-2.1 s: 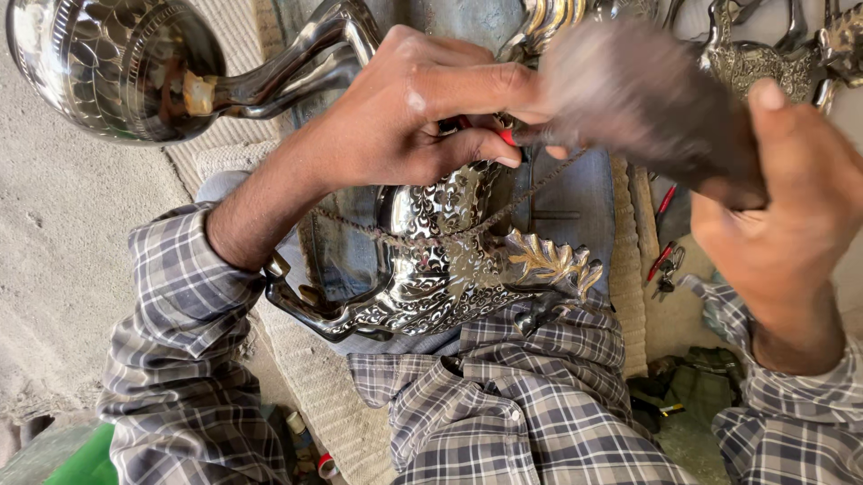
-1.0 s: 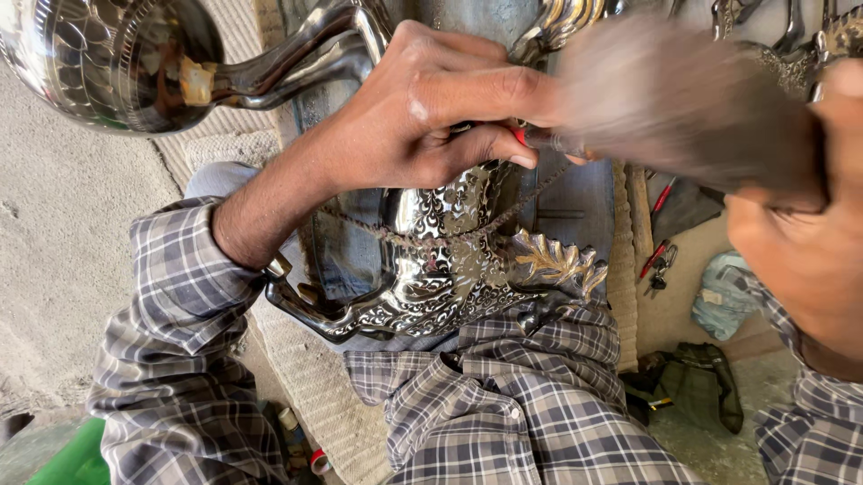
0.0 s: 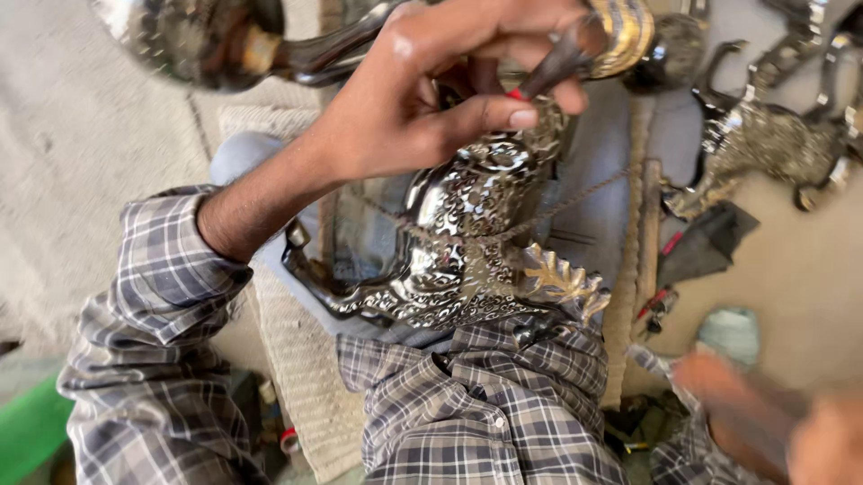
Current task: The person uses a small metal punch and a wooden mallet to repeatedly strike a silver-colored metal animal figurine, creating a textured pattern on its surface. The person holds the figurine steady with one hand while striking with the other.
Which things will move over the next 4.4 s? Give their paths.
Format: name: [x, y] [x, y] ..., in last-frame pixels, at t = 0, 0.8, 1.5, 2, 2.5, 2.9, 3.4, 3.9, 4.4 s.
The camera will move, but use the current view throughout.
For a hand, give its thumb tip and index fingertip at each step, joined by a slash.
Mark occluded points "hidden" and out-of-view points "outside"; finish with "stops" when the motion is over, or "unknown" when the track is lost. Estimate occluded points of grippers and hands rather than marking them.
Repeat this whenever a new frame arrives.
small metal punch with red band: [550, 71] [537, 157] [532, 180] [536, 179] [518, 182] [518, 185] [517, 186] [516, 187] [523, 185]
dark wooden mallet: [748, 418] [721, 290] [702, 199] [733, 173] [635, 138] [645, 142] [565, 164] [629, 132] [605, 133]
left hand: [527, 117]/[574, 25] [524, 188]/[552, 131] [510, 192]/[551, 151] [511, 198]/[555, 154] [508, 198]/[531, 158] [501, 201]/[526, 164] [506, 191]/[549, 182] [478, 193]/[518, 175] [496, 198]/[523, 170]
right hand: [759, 335]/[850, 332] [740, 341]/[820, 342] [613, 240]/[670, 190] [653, 237]/[782, 207] [648, 217]/[744, 160] [636, 211]/[707, 154] [633, 201]/[704, 160] [632, 199]/[686, 154] [636, 205]/[725, 140]

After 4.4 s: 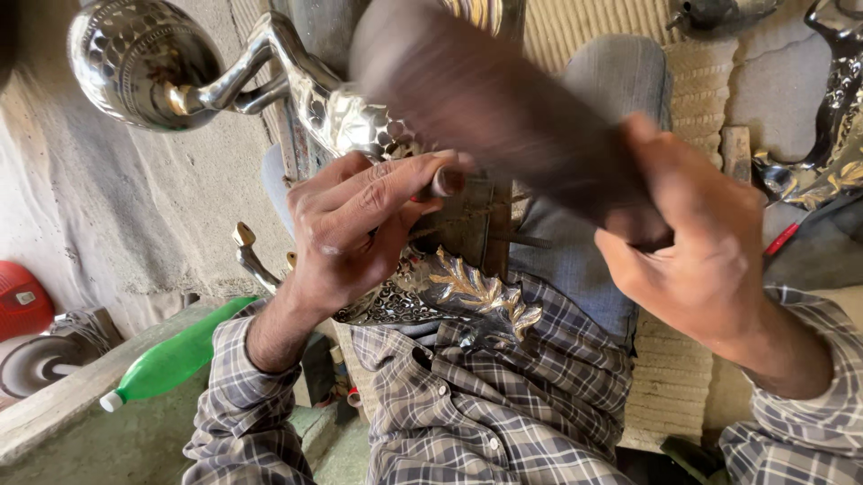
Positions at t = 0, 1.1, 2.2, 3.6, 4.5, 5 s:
small metal punch with red band: [442, 185] [475, 184] [477, 168] [493, 178] [372, 221] hidden
dark wooden mallet: [519, 121] [743, 292] [612, 160] [739, 146] [495, 186] [430, 231]
left hand: [423, 199]/[427, 171] [439, 193]/[470, 163] [439, 184]/[466, 153] [446, 180]/[490, 162] [392, 218]/[357, 204] [381, 254]/[366, 227]
right hand: [603, 201]/[639, 121] [656, 263]/[860, 288] [619, 226]/[709, 171] [616, 208]/[683, 157] [568, 229]/[587, 148] [552, 212]/[525, 189]

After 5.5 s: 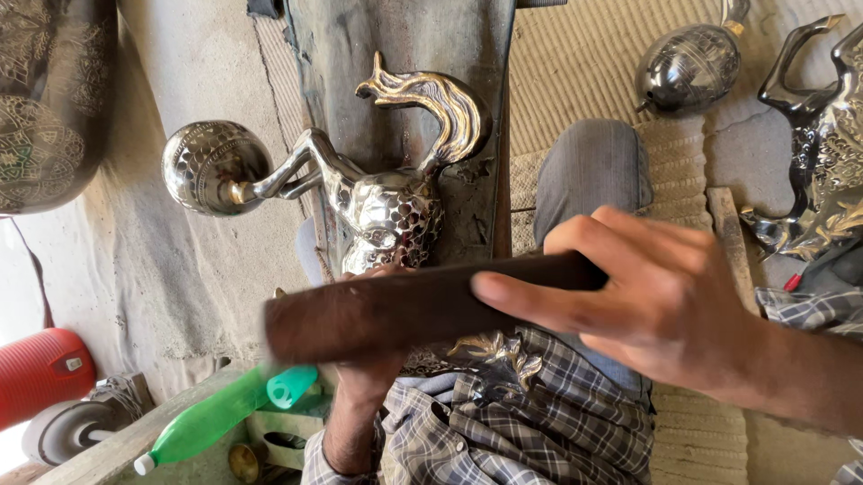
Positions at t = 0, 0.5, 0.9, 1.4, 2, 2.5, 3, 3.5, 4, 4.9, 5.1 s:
dark wooden mallet: [438, 303] [461, 276] [461, 280] [446, 245] [470, 264] [457, 231] [441, 237] [438, 174] [433, 234] [451, 205] [451, 197]
left hand: [408, 299]/[407, 294] [395, 310]/[370, 277] [400, 293]/[392, 280] [400, 282]/[382, 271] [401, 280]/[386, 270] [404, 268]/[377, 251] [404, 268]/[386, 250] [400, 270]/[386, 255] [402, 300]/[382, 276] [410, 259]/[393, 247] [411, 264]/[398, 251]
right hand: [529, 284]/[485, 287] [564, 254]/[531, 251] [574, 239]/[489, 255] [565, 249]/[497, 236] [589, 233]/[487, 212] [576, 246]/[525, 202] [542, 232]/[457, 217] [575, 224]/[525, 177] [550, 217]/[470, 203] [549, 215]/[470, 152] [554, 220]/[471, 146]

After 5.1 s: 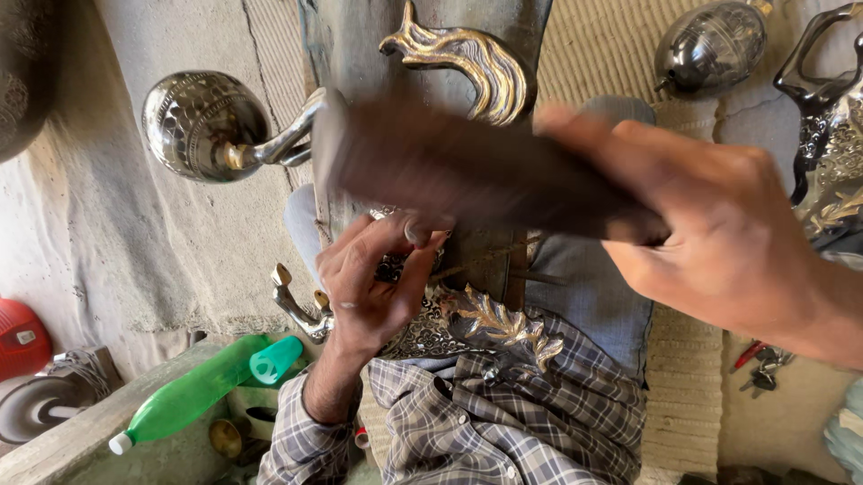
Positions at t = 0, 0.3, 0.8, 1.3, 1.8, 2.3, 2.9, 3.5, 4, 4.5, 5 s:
small metal punch with red band: [417, 233] [365, 225] [410, 223] [411, 216] [412, 218] [414, 219] hidden hidden [436, 204] [438, 209] [448, 201]
dark wooden mallet: [492, 172] [514, 181] [646, 157] [539, 176] [443, 196] [485, 181] [484, 191] [476, 203] [546, 165] [516, 171] [727, 223]
left hand: [428, 242]/[418, 228] [404, 233]/[368, 203] [434, 233]/[408, 208] [432, 227]/[406, 199] [431, 228]/[420, 217] [433, 230]/[401, 218] [438, 226]/[416, 208] [439, 225]/[426, 207] [443, 218]/[430, 210] [442, 225]/[435, 199] [459, 218]/[448, 177]
right hand: [593, 201]/[534, 116] [582, 223]/[585, 146] [605, 231]/[684, 157] [630, 232]/[578, 193] [616, 216]/[521, 194] [665, 234]/[631, 208] [650, 220]/[565, 189] [648, 206]/[561, 170] [652, 208]/[563, 161] [640, 215]/[579, 144] [593, 248]/[716, 200]

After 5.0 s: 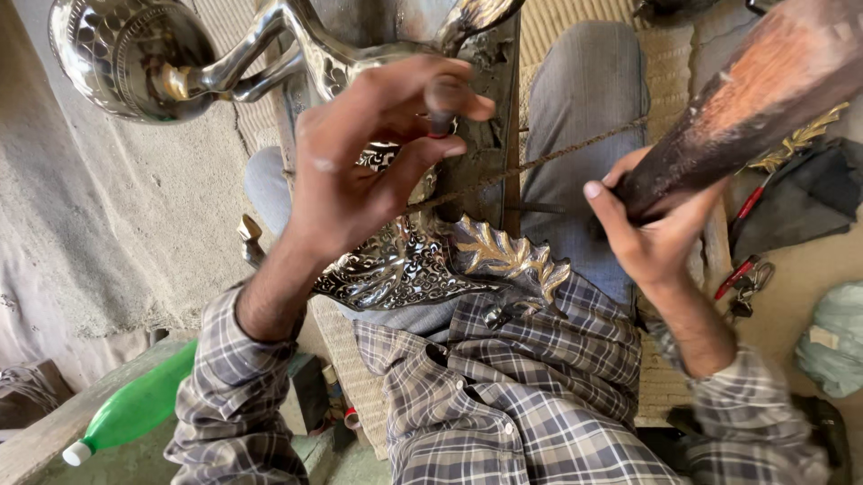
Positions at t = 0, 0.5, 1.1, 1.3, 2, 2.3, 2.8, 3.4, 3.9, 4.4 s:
small metal punch with red band: [442, 108] [491, 125] [489, 124] [491, 125] [496, 122] [482, 129] [409, 77] [391, 117] [406, 134] [393, 129]
dark wooden mallet: [735, 119] [771, 178] [697, 113] [696, 105] [723, 103] [573, 93] [684, 91] [720, 42] outside [433, 25]
left hand: [454, 132]/[444, 70] [463, 139]/[491, 102] [469, 139]/[487, 105] [472, 137]/[487, 109] [471, 140]/[488, 105] [467, 138]/[489, 101] [423, 93]/[426, 49] [413, 153]/[387, 96] [423, 163]/[412, 119] [419, 158]/[404, 108]
right hand: [592, 170]/[723, 95] [652, 199]/[819, 147] [629, 167]/[722, 93] [655, 171]/[724, 101] [661, 173]/[748, 64] [658, 155]/[704, 85] [643, 179]/[741, 102] [623, 177]/[692, 129] [597, 112]/outside [592, 104]/outside

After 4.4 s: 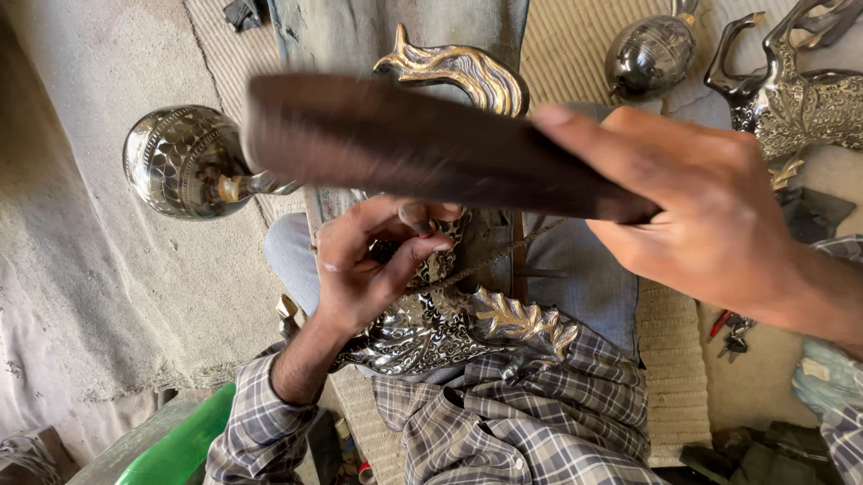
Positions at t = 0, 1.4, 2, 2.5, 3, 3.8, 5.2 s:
small metal punch with red band: [417, 220] hidden [433, 223] [508, 209] [517, 244] [520, 227] [518, 227]
dark wooden mallet: [452, 145] [474, 186] [520, 169] [744, 227] [753, 315] [653, 210] [734, 199]
left hand: [439, 241]/[426, 204] [449, 243]/[448, 219] [445, 238]/[448, 202] [492, 227]/[523, 186] [490, 258]/[546, 234] [493, 236]/[531, 214] [476, 226]/[522, 212]
right hand: [585, 197]/[554, 124] [610, 176]/[543, 145] [621, 199]/[597, 123] [620, 279]/[677, 244] [631, 285]/[764, 289] [624, 246]/[723, 234] [628, 227]/[705, 194]

